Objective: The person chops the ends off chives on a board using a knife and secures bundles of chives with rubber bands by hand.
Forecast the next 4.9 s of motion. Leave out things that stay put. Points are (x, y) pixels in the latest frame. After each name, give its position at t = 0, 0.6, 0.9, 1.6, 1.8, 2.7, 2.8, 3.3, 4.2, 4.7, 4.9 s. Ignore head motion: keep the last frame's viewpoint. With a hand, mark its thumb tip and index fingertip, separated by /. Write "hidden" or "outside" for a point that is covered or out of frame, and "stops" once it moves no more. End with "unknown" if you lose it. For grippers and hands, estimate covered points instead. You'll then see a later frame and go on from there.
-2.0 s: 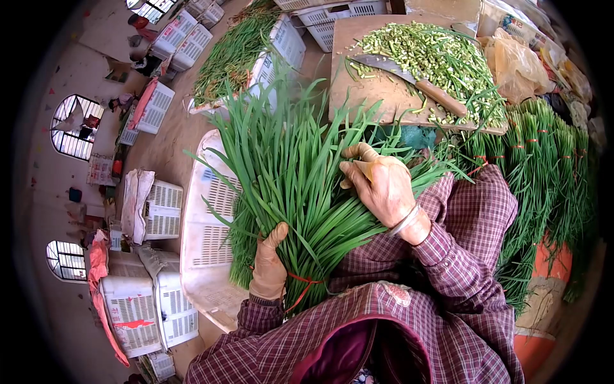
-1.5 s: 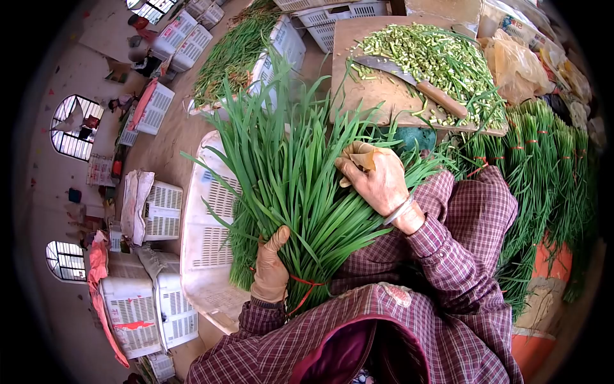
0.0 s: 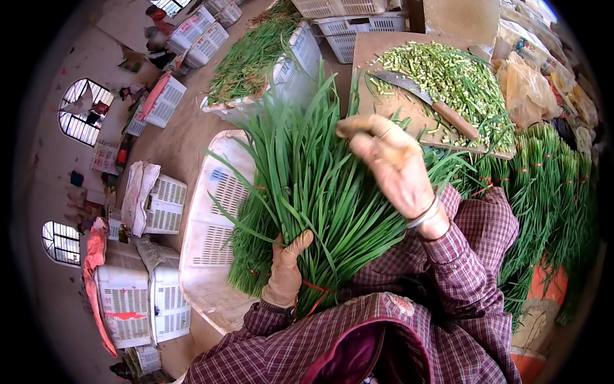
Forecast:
bundle of green chives tied with a red band: (317, 213) (324, 217) (320, 217) (323, 213) (321, 214) (317, 171) (315, 170) (341, 113) (310, 169) (311, 180) (307, 173)
left hand: (307, 234)/(305, 220) (311, 234)/(306, 220) (304, 233)/(306, 220) (310, 229)/(314, 217) (306, 226)/(313, 214) (282, 168)/(301, 148) (279, 142)/(315, 139) (190, 174)/(214, 119) (301, 146)/(295, 108) (300, 155)/(286, 112) (282, 148)/(284, 115)
right hand: (351, 140)/(346, 130) (381, 167)/(379, 145) (349, 197)/(357, 179) (365, 177)/(363, 169) (330, 189)/(331, 179) (357, 216)/(319, 192) (340, 209)/(302, 191) (323, 102)/(351, 58) (327, 109)/(361, 81) (314, 98)/(325, 89) outside

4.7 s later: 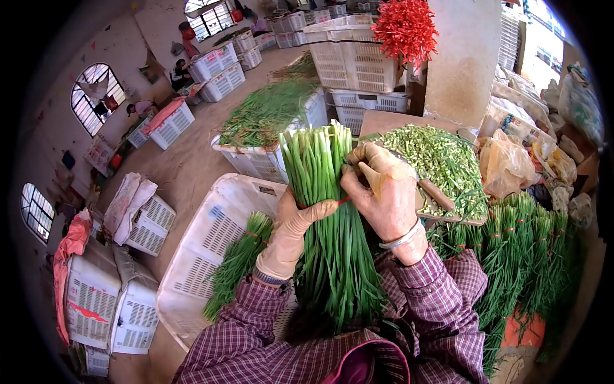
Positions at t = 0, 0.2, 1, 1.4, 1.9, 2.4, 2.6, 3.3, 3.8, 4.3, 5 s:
bundle of green chives tied with a red band: (331, 226) (325, 221) (321, 234) (317, 223) (302, 214) (319, 226) (321, 230) (333, 238) (289, 241) (313, 271) (316, 275)
left hand: (330, 206)/(319, 173) (314, 199)/(313, 175) (286, 213)/(320, 198) (277, 202)/(315, 183) (261, 196)/(304, 158) (293, 210)/(306, 185) (293, 214)/(312, 195) (310, 226)/(330, 197) (267, 213)/(291, 201) (307, 249)/(331, 232) (310, 256)/(329, 240)
right hand: (347, 169)/(355, 165) (396, 111)/(404, 111) (393, 115)/(401, 115) (337, 196)/(338, 173) (398, 177)/(411, 143) (354, 163)/(343, 137) (361, 167)/(346, 150) (379, 149)/(375, 133) (496, 125)/(499, 124) (358, 205)/(360, 202) (393, 172)/(403, 182)

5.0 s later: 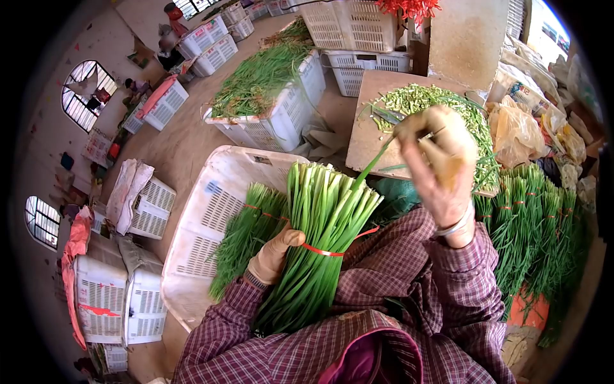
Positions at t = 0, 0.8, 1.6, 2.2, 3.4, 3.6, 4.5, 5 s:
bundle of green chives tied with a red band: (312, 257) (313, 252) (315, 244) (326, 247) (325, 191) (317, 176) (297, 218) (298, 239)
left hand: (303, 237)/(327, 215) (311, 233)/(317, 201) (329, 226)/(327, 190) (351, 228)/(340, 194) (301, 152)/(328, 141) (272, 137)/(319, 120) (294, 206)/(303, 176) (291, 233)/(299, 199)
right hand: (399, 135)/(411, 147) (354, 190)/(361, 185) (383, 167)/(387, 158) (344, 197)/(347, 177) (348, 206)/(380, 141) (317, 227)/(351, 153) (377, 151)/(379, 155) (484, 102)/(479, 112)

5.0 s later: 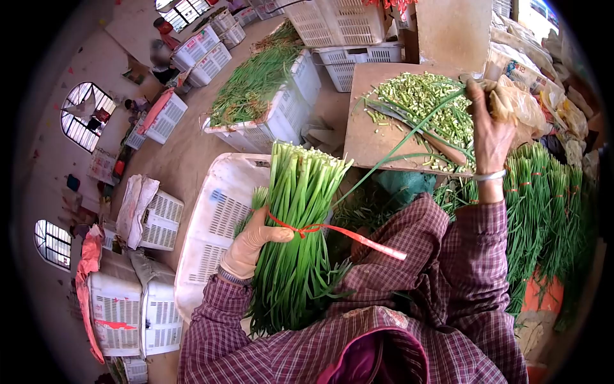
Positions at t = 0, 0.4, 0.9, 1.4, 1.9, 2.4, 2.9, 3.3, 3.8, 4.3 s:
bundle of green chives tied with a red band: (296, 240) (305, 252) (320, 262) (329, 264) (328, 263) (330, 264) (326, 263) (326, 262) (328, 261) (322, 234)
left hand: (287, 234)/(296, 201) (297, 246)/(301, 213) (336, 253)/(337, 219) (342, 257)/(339, 224) (341, 256)/(339, 221) (346, 257)/(342, 221) (331, 260)/(330, 229) (338, 258)/(334, 224) (341, 255)/(337, 221) (330, 225)/(330, 188)
right hand: (472, 83)/(469, 93) (420, 134)/(433, 101) (344, 227)/(331, 204) (400, 160)/(404, 157) (364, 212)/(375, 195) (364, 207)/(365, 199) (484, 100)/(488, 94) (361, 203)/(368, 192) (375, 193)/(380, 186) (359, 183)/(391, 119)

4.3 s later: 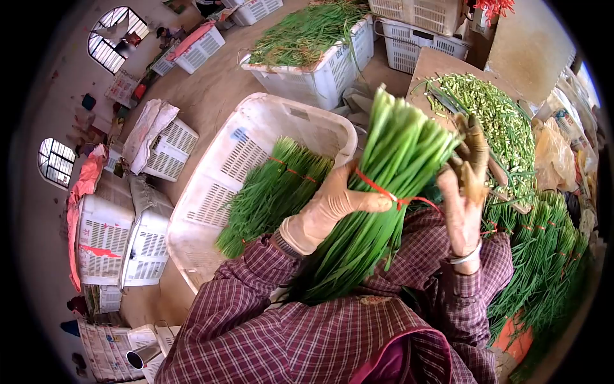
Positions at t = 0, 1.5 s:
bundle of green chives tied with a red band: (369, 211) (287, 74)
left hand: (386, 204)/(388, 162) (215, 43)/(229, 39)
right hand: (442, 171)/(478, 117) (400, 136)/(403, 128)

